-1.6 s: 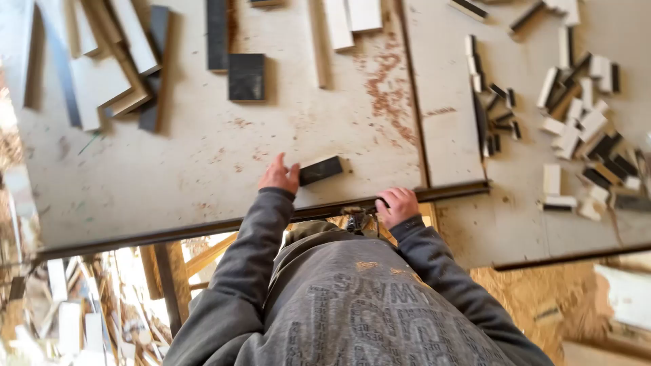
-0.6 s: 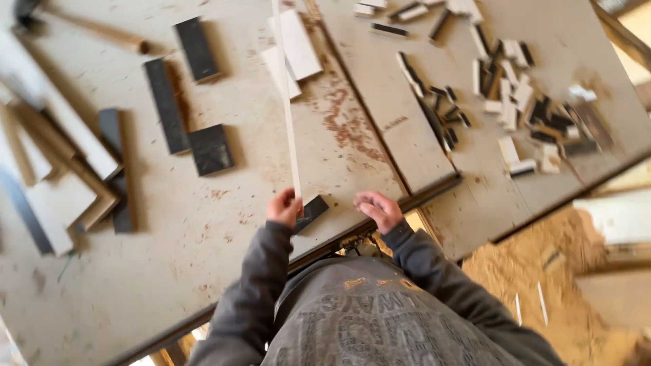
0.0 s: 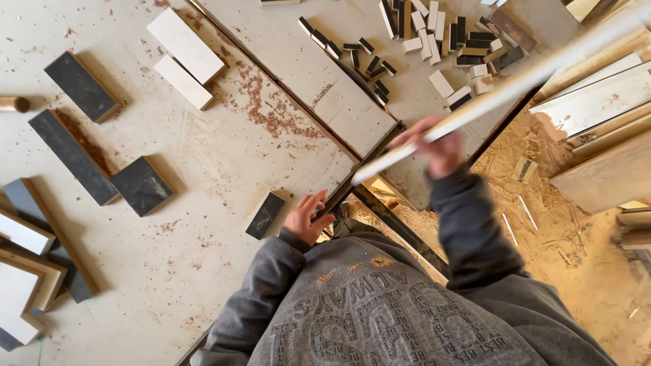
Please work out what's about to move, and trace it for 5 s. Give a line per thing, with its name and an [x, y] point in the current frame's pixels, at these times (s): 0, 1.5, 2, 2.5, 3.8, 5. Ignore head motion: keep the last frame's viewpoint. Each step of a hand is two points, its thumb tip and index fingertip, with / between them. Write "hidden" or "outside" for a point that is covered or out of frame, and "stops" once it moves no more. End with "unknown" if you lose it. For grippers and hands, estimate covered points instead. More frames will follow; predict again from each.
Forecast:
long thin white strip: [514, 88] outside outside hidden outside [208, 69]
small black rectangular block: [265, 216] [265, 216] [265, 216] [265, 216] [286, 202] [212, 248]
left hand: [332, 218]/[327, 192] [307, 213]/[297, 200] [302, 212]/[292, 199] [289, 220]/[280, 209] [294, 218]/[279, 208] [11, 250]/outside
right hand: [416, 137]/[414, 135] [410, 14]/[416, 9] outside outside [311, 72]/[311, 41] [292, 227]/[282, 212]

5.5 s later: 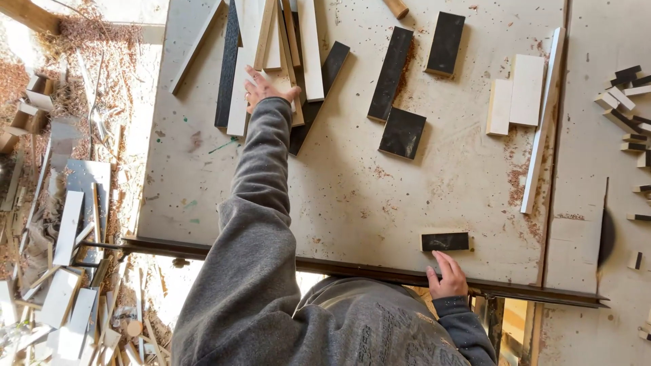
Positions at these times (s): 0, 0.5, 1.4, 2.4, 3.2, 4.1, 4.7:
wide white board: [275, 53] [272, 56] [424, 250] [444, 233] [487, 240] [532, 245] [533, 248]
left hand: [297, 91]/[245, 66] [263, 110]/[252, 88] [369, 292]/[388, 253] [395, 269]/[410, 238] [435, 255]/[459, 233] [483, 260]/[495, 235] [477, 264]/[488, 232]
right hand: [430, 268]/[435, 252] [425, 259]/[431, 244] [442, 268]/[445, 266] [449, 268]/[454, 266] [476, 265]/[477, 269] [493, 243]/[513, 224] [499, 239]/[515, 228]

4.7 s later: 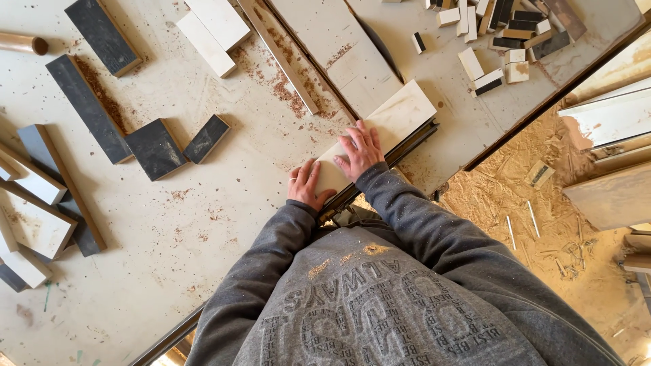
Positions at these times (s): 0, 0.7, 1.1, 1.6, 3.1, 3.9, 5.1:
sliding saw table with metal fence: [151, 215] [147, 215] [147, 214] [147, 215] [147, 218] [146, 217] [133, 209]

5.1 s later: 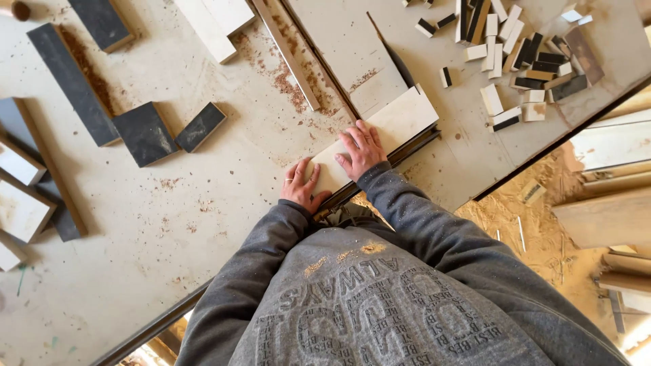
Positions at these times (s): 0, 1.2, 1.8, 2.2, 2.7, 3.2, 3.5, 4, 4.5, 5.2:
sliding saw table with metal fence: [135, 201] [133, 208] [136, 206] [139, 208] [146, 207] [147, 203] [149, 201] [148, 204] stops
right hand: [337, 153]/[343, 131] [335, 150]/[340, 129] [336, 150]/[340, 129] [335, 148]/[340, 127] [336, 146]/[340, 125] [337, 145]/[342, 124] [338, 145]/[343, 125] [338, 145]/[341, 124] [343, 141]/[341, 126] [344, 140]/[343, 125]

